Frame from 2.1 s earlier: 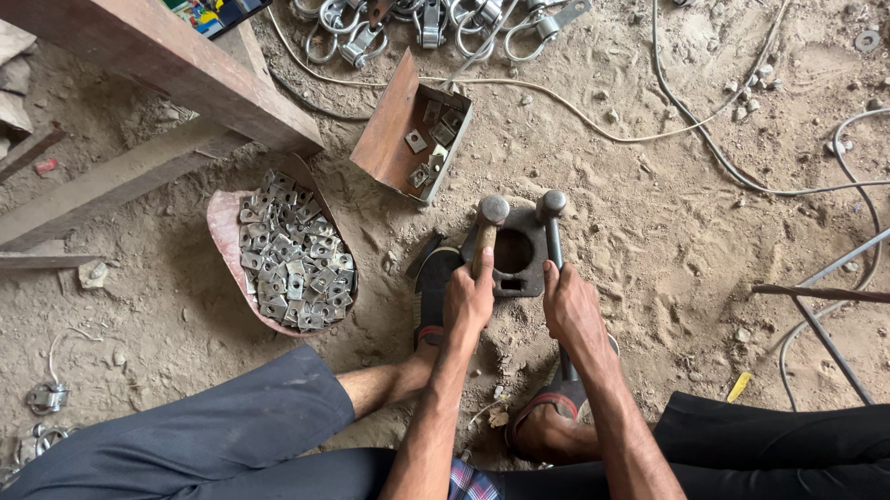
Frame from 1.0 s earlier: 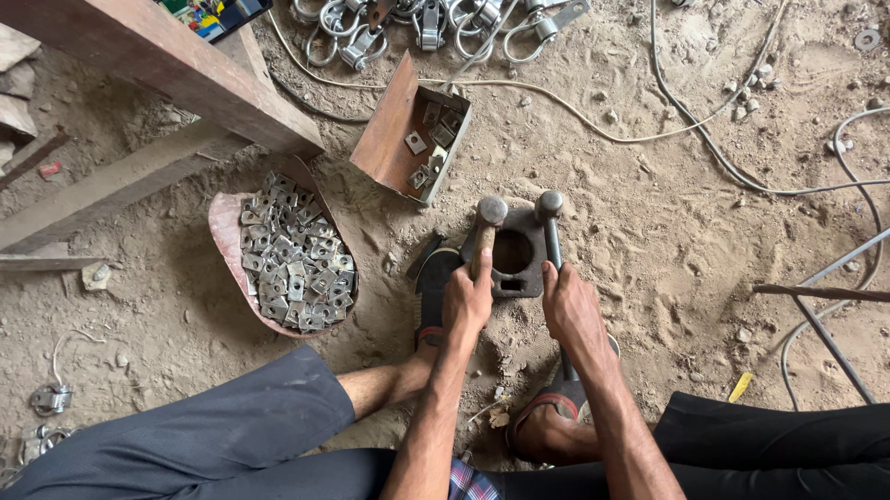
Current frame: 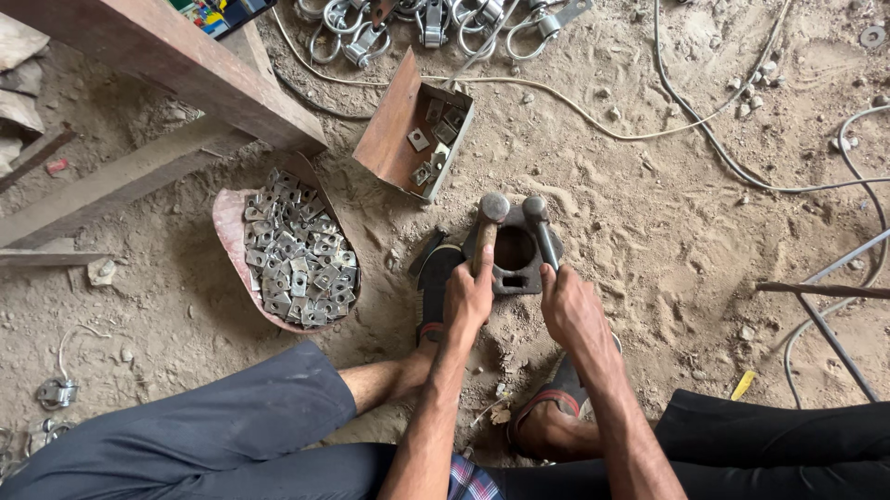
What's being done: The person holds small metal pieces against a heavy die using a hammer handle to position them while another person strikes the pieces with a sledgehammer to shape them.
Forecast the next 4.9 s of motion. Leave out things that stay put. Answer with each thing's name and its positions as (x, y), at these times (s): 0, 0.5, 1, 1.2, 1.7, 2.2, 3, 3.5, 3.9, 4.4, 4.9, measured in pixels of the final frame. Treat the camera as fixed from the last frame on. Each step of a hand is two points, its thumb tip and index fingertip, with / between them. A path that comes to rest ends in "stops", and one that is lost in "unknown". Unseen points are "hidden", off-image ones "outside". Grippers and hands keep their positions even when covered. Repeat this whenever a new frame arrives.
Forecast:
wooden-handled hammer: (488, 231) (463, 230) (477, 230) (482, 231) (486, 228) (494, 236) (490, 230) (492, 231) (491, 230) (491, 231) (472, 227)
steel-handled hammer: (542, 233) (544, 234) (544, 233) (544, 233) (542, 231) (721, 249) (546, 229) stops
left hand: (486, 248)/(492, 285) (454, 243)/(470, 278) (467, 246)/(480, 281) (475, 245)/(485, 282) (481, 246)/(487, 285) (492, 250)/(494, 284) (488, 247)/(495, 284) (490, 248)/(494, 285) (489, 248)/(494, 286) (488, 249)/(495, 287) (453, 239)/(481, 280)
right hand: (543, 271)/(553, 291) (549, 270)/(554, 286) (547, 269)/(554, 285) (547, 270)/(553, 286) (552, 265)/(554, 287) (647, 319)/(609, 300) (558, 263)/(559, 285) stops

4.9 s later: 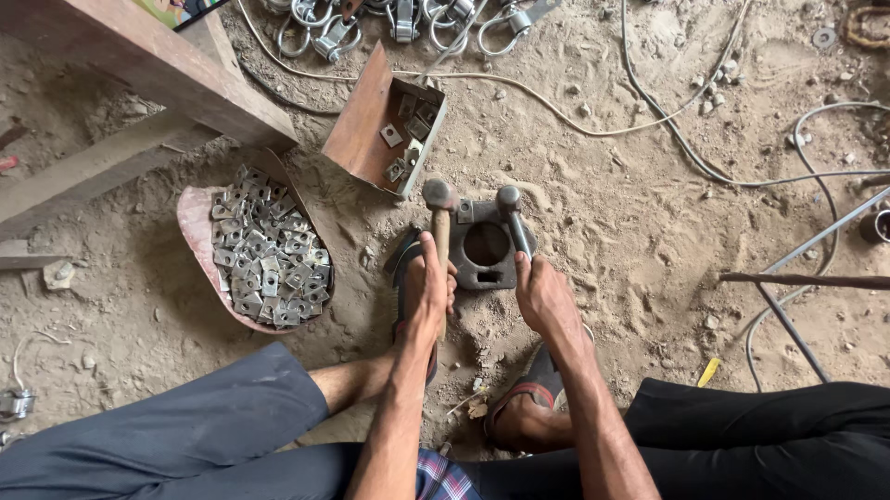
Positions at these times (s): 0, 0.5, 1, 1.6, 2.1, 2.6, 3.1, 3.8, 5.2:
wooden-handled hammer: (441, 222) (451, 225) (458, 226) (465, 232) (465, 230) (421, 214) (449, 223) (457, 232) (455, 231)
left hand: (422, 234)/(451, 275) (443, 239)/(458, 278) (455, 243)/(463, 281) (468, 247)/(476, 280) (465, 247)/(471, 283) (407, 228)/(436, 264) (436, 237)/(454, 275) (453, 247)/(466, 284) (452, 246)/(465, 287)

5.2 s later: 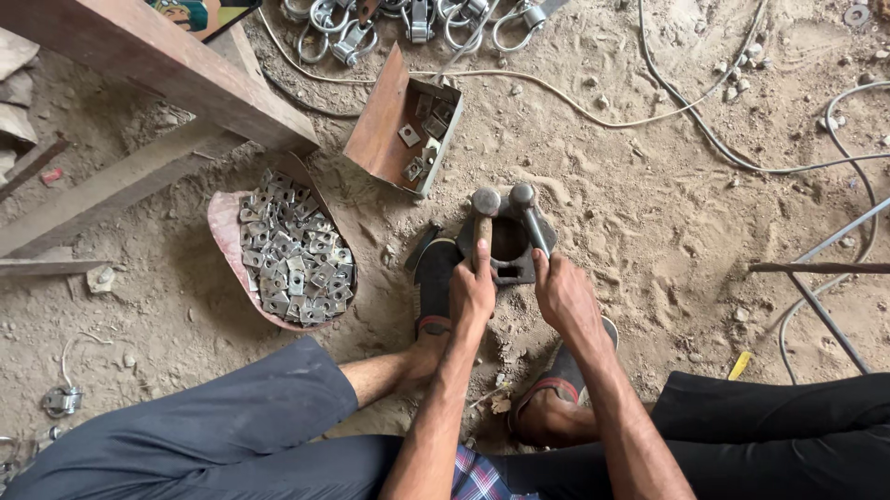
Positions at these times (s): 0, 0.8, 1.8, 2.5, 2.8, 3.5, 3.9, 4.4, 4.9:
steel-handled hammer: (531, 221) (531, 220) (531, 219) (532, 220) (531, 220) (532, 218) (533, 220) (530, 220) (537, 203)
left hand: (480, 241)/(493, 282) (481, 241)/(493, 279) (480, 240)/(491, 278) (479, 240)/(488, 280) (479, 239)/(488, 280) (477, 238)/(488, 278) (455, 237)/(475, 275) (472, 241)/(483, 280) (477, 241)/(488, 280)

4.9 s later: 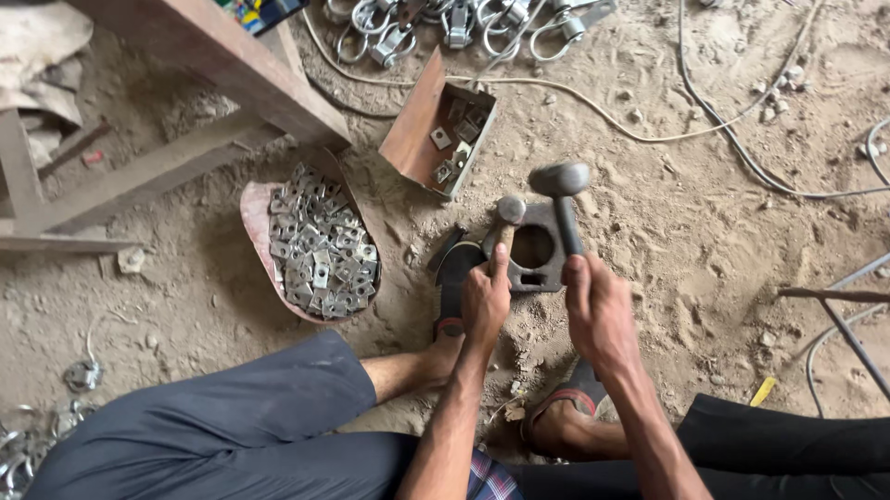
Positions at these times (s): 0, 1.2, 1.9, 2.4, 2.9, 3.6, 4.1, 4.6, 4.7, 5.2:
wooden-handled hammer: (506, 232) (480, 224) (510, 259) (512, 271) (518, 264) (509, 268) stops
steel-handled hammer: (565, 214) (544, 219) (548, 235) (551, 230) (556, 229) (550, 230) stops
small square metal plate with a hole: (503, 218) (503, 218) (503, 218) (503, 218) (503, 218) (491, 214) (481, 218) (487, 212) (490, 213) (502, 221)
left hand: (501, 249)/(509, 288) (480, 236)/(487, 277) (504, 274)/(502, 308) (518, 288)/(501, 310) (506, 269)/(485, 272) (491, 218)/(489, 212) (484, 208)/(481, 206) (490, 212)/(479, 204) (491, 215)/(481, 209) (495, 227)/(488, 220)
right hand: (577, 261)/(566, 290) (551, 251)/(550, 277) (557, 267)/(555, 291) (560, 266)/(560, 285) (565, 264)/(561, 287) (560, 266)/(556, 287) stops

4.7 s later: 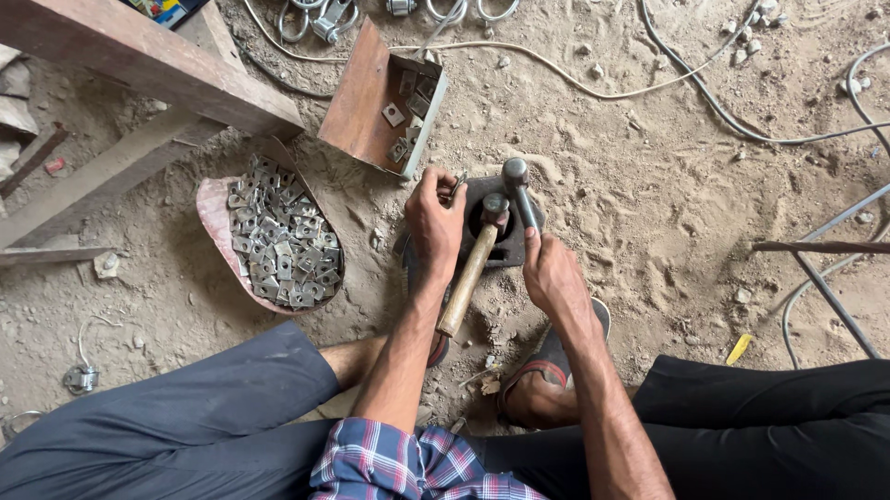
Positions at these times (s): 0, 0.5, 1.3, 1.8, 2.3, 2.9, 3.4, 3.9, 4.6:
wooden-handled hammer: (485, 240) (485, 240) (485, 240) (485, 240) (485, 240) (485, 239) (459, 220) (461, 205) (462, 208)
small square metal plate with a hole: (458, 186) (473, 193) (471, 192) (473, 190) (478, 188) (479, 190) hidden hidden hidden
left hand: (462, 188)/(451, 182) (470, 199)/(462, 193) (477, 207)/(462, 189) (475, 211)/(464, 176) (479, 206)/(462, 167) (498, 275)/(471, 265) (466, 253)/(447, 234) (466, 235)/(446, 214) (462, 244)/(443, 220)

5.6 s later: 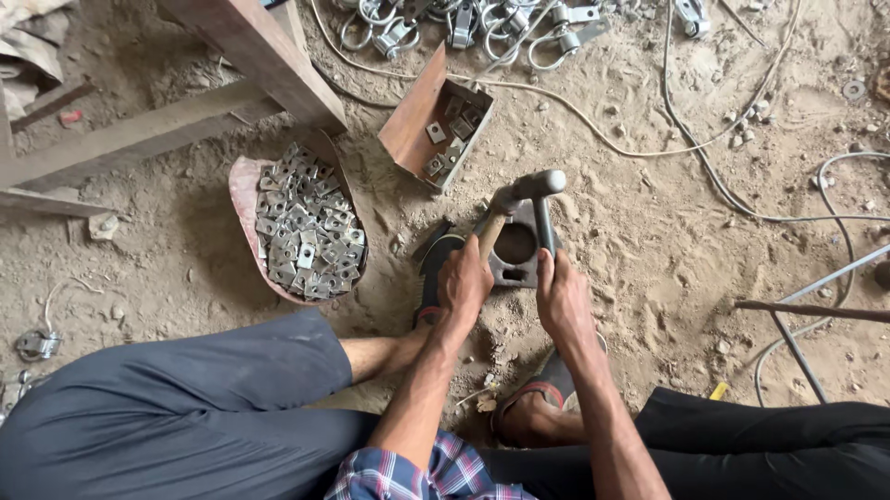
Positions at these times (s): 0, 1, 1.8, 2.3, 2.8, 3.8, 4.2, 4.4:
steel-handled hammer: (542, 215) (544, 208) (520, 216) stops
left hand: (484, 254)/(476, 247) (490, 260)/(473, 263) (491, 263)/(479, 268) (489, 259)/(469, 266) stops
right hand: (546, 253)/(543, 268) (555, 248)/(543, 271) (524, 258)/(534, 273) stops

